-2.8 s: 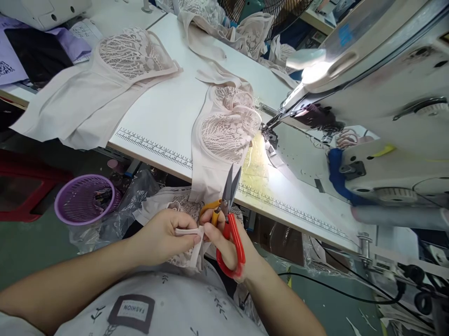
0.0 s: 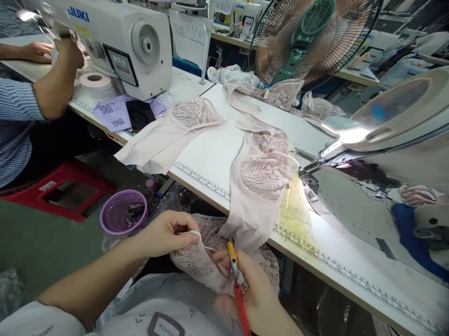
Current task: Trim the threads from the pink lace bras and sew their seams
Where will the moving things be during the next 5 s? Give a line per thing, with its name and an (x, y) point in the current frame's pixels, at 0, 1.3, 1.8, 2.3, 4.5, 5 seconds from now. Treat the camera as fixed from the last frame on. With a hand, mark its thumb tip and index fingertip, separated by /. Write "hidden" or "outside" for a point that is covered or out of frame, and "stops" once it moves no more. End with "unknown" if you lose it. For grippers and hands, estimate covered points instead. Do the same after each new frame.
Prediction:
red and yellow handled scissors: (235, 271) (277, 295) (295, 298) (294, 317) (282, 283) outside
pink lace bra: (200, 259) (180, 245) (192, 241) (197, 264) hidden hidden
pink lace bra: (264, 163) (264, 163) (264, 163) (264, 163) (213, 209) (233, 232)
left hand: (200, 239)/(196, 243) (148, 204)/(145, 203) unknown
right hand: (211, 290)/(220, 265) (251, 279)/(253, 279) (273, 284)/(274, 283) (284, 306)/(279, 298) (256, 282)/(251, 271) (290, 332)/(292, 328)

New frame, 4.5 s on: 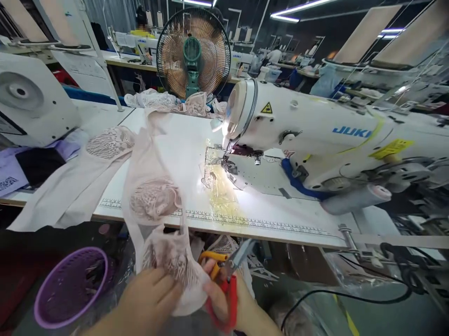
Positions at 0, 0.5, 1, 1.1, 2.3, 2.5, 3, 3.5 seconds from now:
red and yellow handled scissors: (227, 271) (270, 302) (234, 269) (230, 271) (217, 288) (211, 289) (214, 260) (202, 260)
pink lace bra: (161, 233) (189, 245) (181, 273) (180, 274) (166, 301) (185, 305) (185, 299) (190, 300)
left hand: (177, 299)/(185, 291) (157, 243)/(171, 230) (145, 269)/(155, 273) (147, 283)/(158, 284) unknown
right hand: (206, 286)/(205, 275) (237, 313)/(246, 306) (223, 270)/(232, 275) (220, 273)/(230, 278) (226, 299)/(217, 291) (218, 297)/(214, 289) (210, 280)/(228, 269) (209, 280)/(218, 271)

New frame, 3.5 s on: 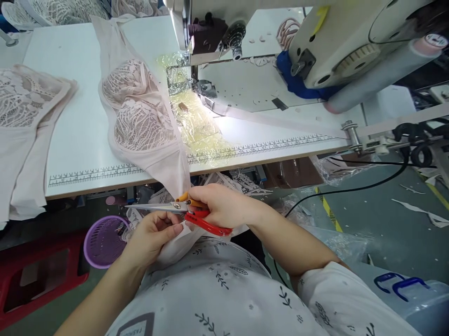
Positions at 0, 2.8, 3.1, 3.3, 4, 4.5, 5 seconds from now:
red and yellow handled scissors: (182, 208) (243, 194) (188, 225) (191, 227) (218, 204) (204, 195) (207, 224)
pink lace bra: (186, 238) (188, 228) (181, 235) (169, 237) (177, 243) (192, 234) (186, 242)
left hand: (184, 225)/(178, 228) (160, 227)/(159, 230) (173, 234)/(172, 245) (149, 237)/(154, 239) (167, 232)/(156, 194) (184, 227)/(187, 218) (182, 225)/(181, 234)
right hand: (194, 222)/(200, 212) (228, 204)/(233, 198) (186, 234)/(198, 231) (189, 235)/(204, 228) (199, 222)/(200, 213) (184, 217)/(186, 211) (210, 253)/(216, 236)

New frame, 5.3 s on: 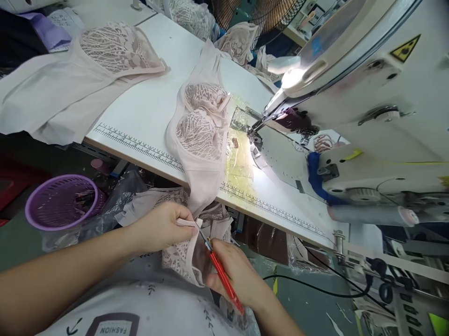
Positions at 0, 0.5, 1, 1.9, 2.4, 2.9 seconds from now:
red and yellow handled scissors: (210, 247) (205, 247) (213, 250) (176, 282) (174, 324) (285, 269)
pink lace bra: (186, 252) (183, 251) (181, 251) (145, 243) (91, 264) (123, 202)
left hand: (198, 233)/(190, 236) (196, 232)/(185, 233) (186, 237)/(174, 242) (145, 227)/(130, 231) unknown
right hand: (201, 280)/(220, 265) (194, 263)/(215, 264) (207, 276)/(222, 267) (194, 268)/(175, 265) (172, 304)/(166, 304) (267, 262)/(272, 256)

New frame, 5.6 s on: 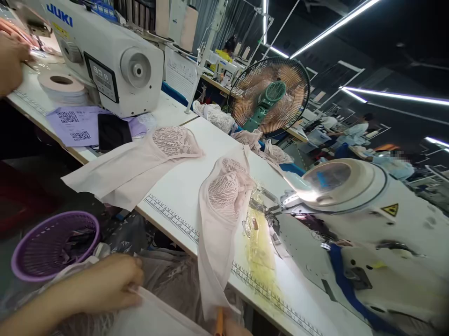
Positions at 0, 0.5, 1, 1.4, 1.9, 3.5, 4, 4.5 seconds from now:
red and yellow handled scissors: hidden hidden outside (225, 308) (222, 297) hidden hidden outside
pink lace bra: (158, 315) outside outside outside outside hidden hidden (177, 322)

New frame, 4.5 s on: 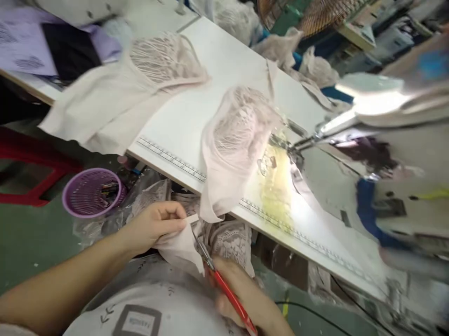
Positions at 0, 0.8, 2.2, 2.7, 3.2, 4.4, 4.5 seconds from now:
red and yellow handled scissors: (209, 262) hidden hidden hidden (308, 301) (224, 258) (226, 256)
pink lace bra: (186, 247) (187, 261) hidden (186, 277) (200, 266) (195, 262) (193, 255)
left hand: (191, 219)/(181, 224) (193, 232)/(180, 236) (151, 182)/(148, 163) (195, 269)/(190, 260) (178, 242)/(178, 240) unknown

